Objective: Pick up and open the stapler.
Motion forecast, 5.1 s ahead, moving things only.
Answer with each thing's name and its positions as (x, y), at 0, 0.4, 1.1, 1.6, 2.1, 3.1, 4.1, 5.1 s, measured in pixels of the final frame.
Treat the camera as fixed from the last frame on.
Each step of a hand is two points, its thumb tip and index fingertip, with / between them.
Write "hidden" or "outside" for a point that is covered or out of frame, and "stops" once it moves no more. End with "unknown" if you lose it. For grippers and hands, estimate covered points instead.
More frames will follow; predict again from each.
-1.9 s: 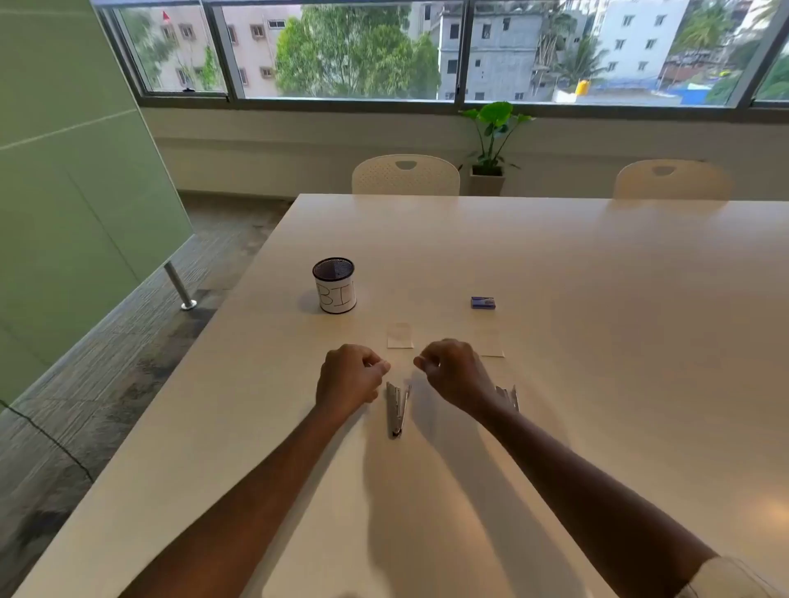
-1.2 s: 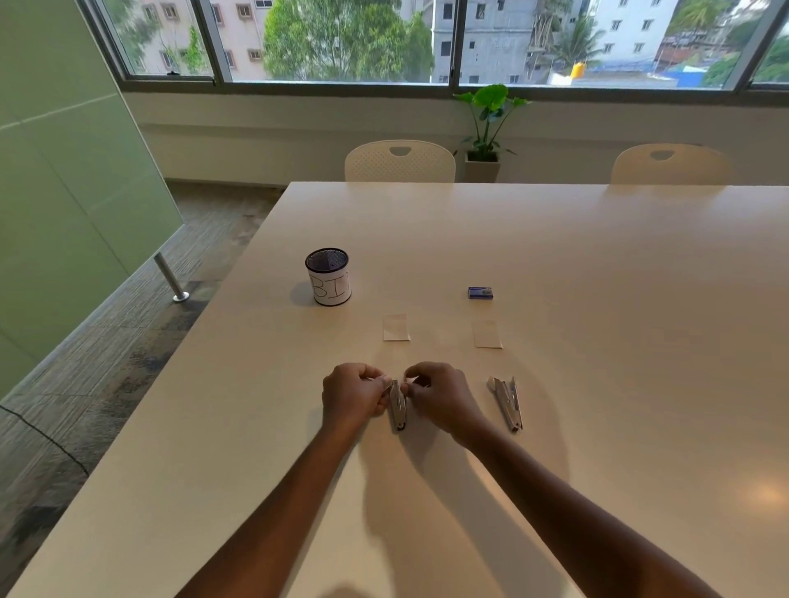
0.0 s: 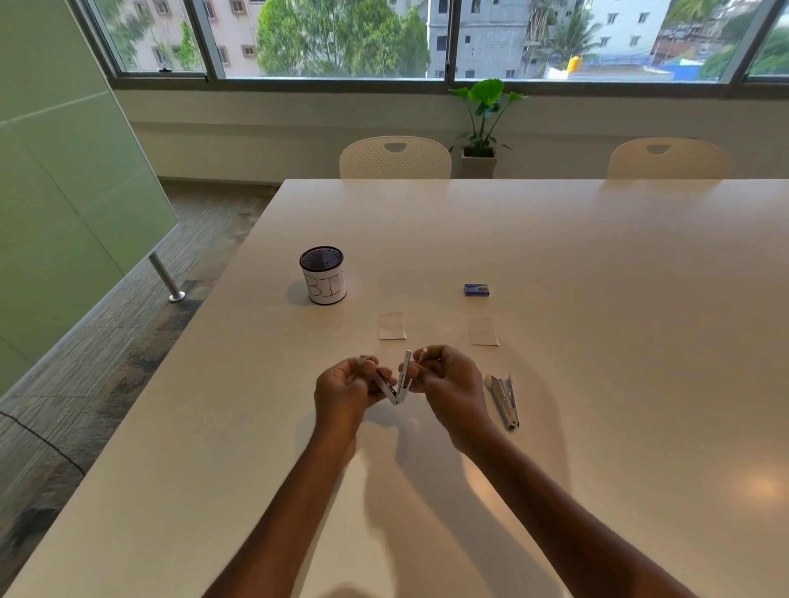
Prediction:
silver metal stapler: (394, 387) (396, 367) (392, 366) (394, 403) (400, 420) (403, 414) (400, 417) (402, 408)
left hand: (371, 370)/(376, 365) (360, 354)/(363, 349) (356, 367)/(354, 351) (380, 386)/(391, 389) (410, 402)/(418, 406) (436, 394)/(432, 402) (418, 398)/(431, 394) (415, 388)/(418, 387)
right hand: (411, 372)/(412, 360) (425, 365)/(432, 349) (440, 373)/(439, 358) (446, 387)/(440, 373) (442, 387)/(438, 371) (438, 403)/(439, 383) (445, 403)/(442, 386) (454, 400)/(451, 383)

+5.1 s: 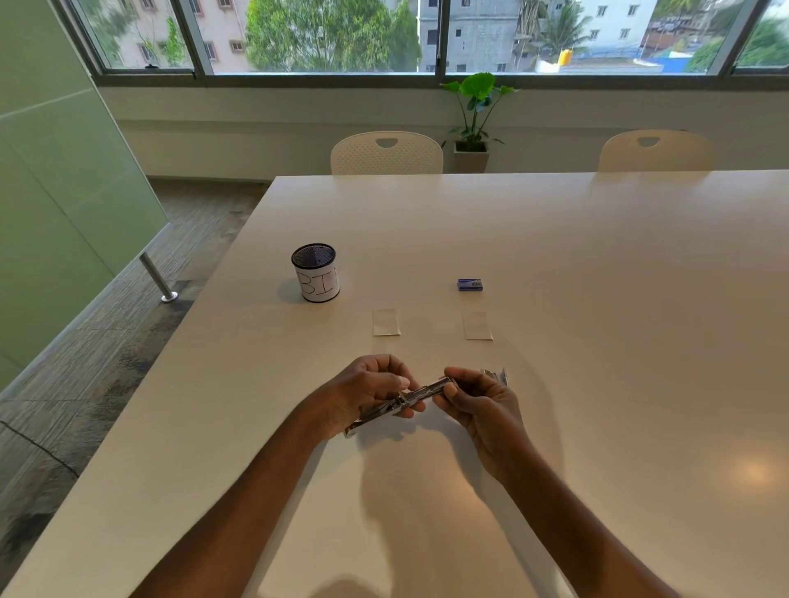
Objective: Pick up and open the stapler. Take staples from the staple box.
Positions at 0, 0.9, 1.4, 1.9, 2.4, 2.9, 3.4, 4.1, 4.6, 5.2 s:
left hand: (410, 384)/(412, 383) (390, 428)/(393, 404) (399, 415)/(390, 399) (411, 307)/(397, 300) (459, 292)/(453, 272) (469, 288)/(468, 272) (462, 291)/(462, 278) stops
right hand: (448, 395)/(446, 378) (438, 418)/(434, 400) (435, 423)/(434, 397) (491, 326)/(493, 311) (484, 295)/(489, 277) (482, 292)/(483, 280) (482, 293)/(481, 282) (492, 287)/(490, 283) (484, 281)/(489, 284) (475, 275)/(487, 284)

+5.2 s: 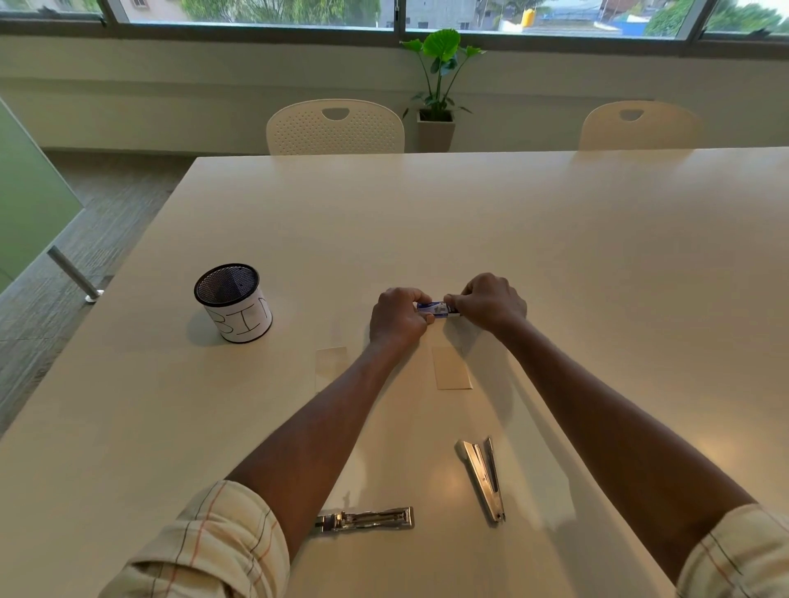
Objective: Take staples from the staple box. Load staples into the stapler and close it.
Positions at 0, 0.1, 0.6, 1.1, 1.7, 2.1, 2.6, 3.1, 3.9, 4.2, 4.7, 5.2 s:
short strip of staples: hidden hidden hidden hidden hidden hidden (410, 366) (374, 399) (372, 506) (364, 521) stops
left hand: (430, 318)/(430, 301) (430, 319)/(430, 301) (431, 320)/(429, 303) (430, 317)/(428, 300) (432, 317)/(426, 295) (419, 311)/(410, 302) (422, 370)/(406, 351) (361, 391)/(369, 389) (332, 509)/(335, 470) (340, 532)/(339, 494) (342, 535)/(344, 512) (344, 546)/(345, 513)
right hand: (447, 296)/(462, 305) (446, 300)/(461, 307) (479, 300)/(475, 301) (455, 308)/(468, 316) (446, 307)/(456, 316) (498, 274)/(459, 306) (471, 324)/(408, 349) (377, 434)/(377, 389) (378, 515)/(376, 499) (371, 534)/(369, 513) (374, 529)/(368, 512) (376, 537)/(372, 501)

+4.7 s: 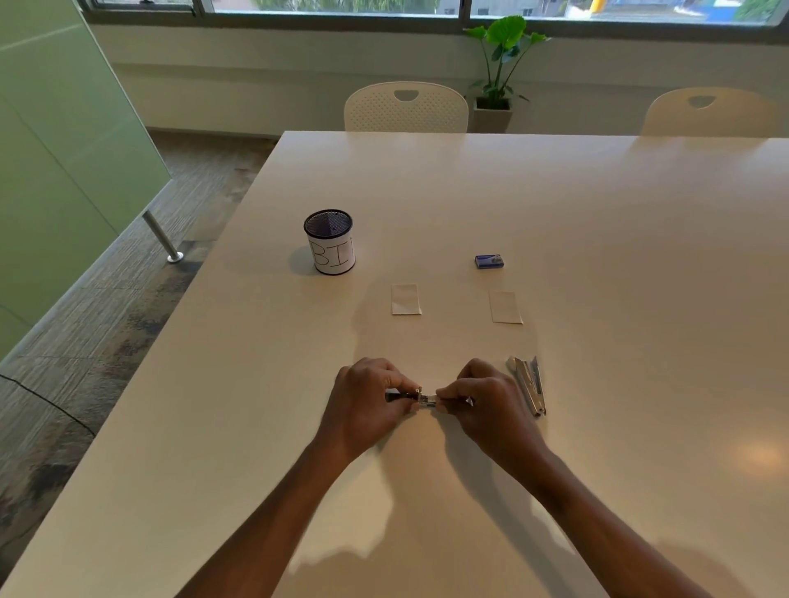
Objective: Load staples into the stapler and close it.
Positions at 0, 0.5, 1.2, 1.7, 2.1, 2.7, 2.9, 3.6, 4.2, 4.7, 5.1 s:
silver metal stapler: (422, 399) (425, 399) (432, 387) (438, 386) (439, 387) (431, 377) (423, 375) (440, 376) (441, 379) (448, 368) (442, 321)
left hand: (418, 403)/(420, 387) (420, 410)/(420, 388) (410, 387)/(409, 376) (412, 386)/(423, 378) (410, 389)/(424, 379) (449, 413)/(434, 354) (450, 403)/(428, 352) (451, 403)/(438, 358) (433, 394)/(435, 356) (432, 371)/(425, 335) (387, 305)/(383, 295)
right hand: (441, 405)/(437, 393) (442, 412)/(440, 386) (461, 405)/(454, 389) (466, 400)/(459, 383) (465, 396)/(458, 381) (444, 382)/(445, 350) (416, 420)/(425, 357) (446, 386)/(440, 361) (448, 392)/(446, 366) (424, 382)/(431, 387) (425, 325)/(422, 333)

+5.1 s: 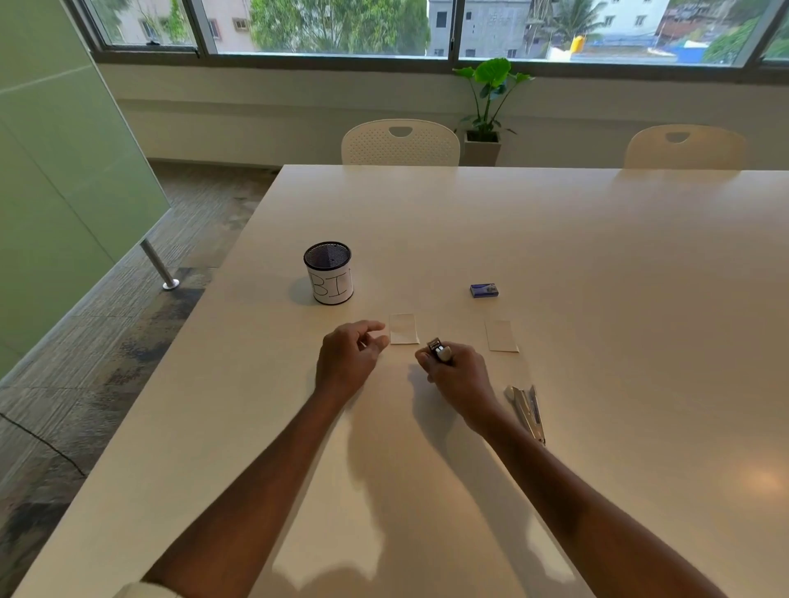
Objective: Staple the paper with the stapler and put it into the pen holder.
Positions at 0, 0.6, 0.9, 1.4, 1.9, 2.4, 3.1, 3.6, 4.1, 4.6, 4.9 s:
silver metal stapler: (440, 351) (425, 316) (422, 310) (422, 303) (429, 314) (428, 338) (427, 351) (435, 346) stops
small beige paper slip: (403, 329) (405, 330) (405, 330) (400, 327) (398, 332) (399, 354) (395, 364) (399, 363) stops
left hand: (386, 336)/(382, 326) (396, 336)/(391, 317) (397, 335)/(392, 316) (397, 336)/(393, 317) (388, 337)/(384, 314) (391, 364)/(387, 338) (391, 364)/(386, 354) (391, 359)/(391, 349) stops
right hand: (423, 355)/(421, 364) (417, 325)/(415, 327) (415, 318)/(414, 316) (410, 310)/(407, 312) (408, 331)/(405, 322) (410, 354)/(404, 340) (396, 370)/(401, 354) (406, 358)/(407, 350) (403, 362)/(407, 354) (407, 352)/(407, 355) (407, 350)/(407, 355)

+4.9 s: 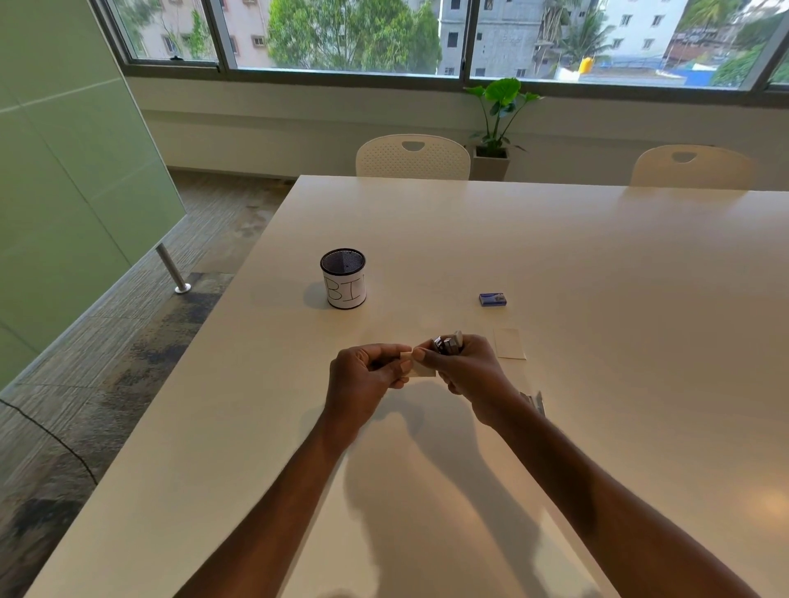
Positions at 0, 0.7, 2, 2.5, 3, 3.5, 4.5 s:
silver metal stapler: (448, 344) (446, 345) (447, 344) (441, 346) (458, 353) (450, 372) (430, 379)
right hand: (420, 351)/(419, 356) (423, 354)/(420, 358) (430, 353)/(424, 358) (423, 351)/(423, 364) (434, 357)/(431, 362) (445, 369)/(432, 366) (418, 380)/(417, 360)

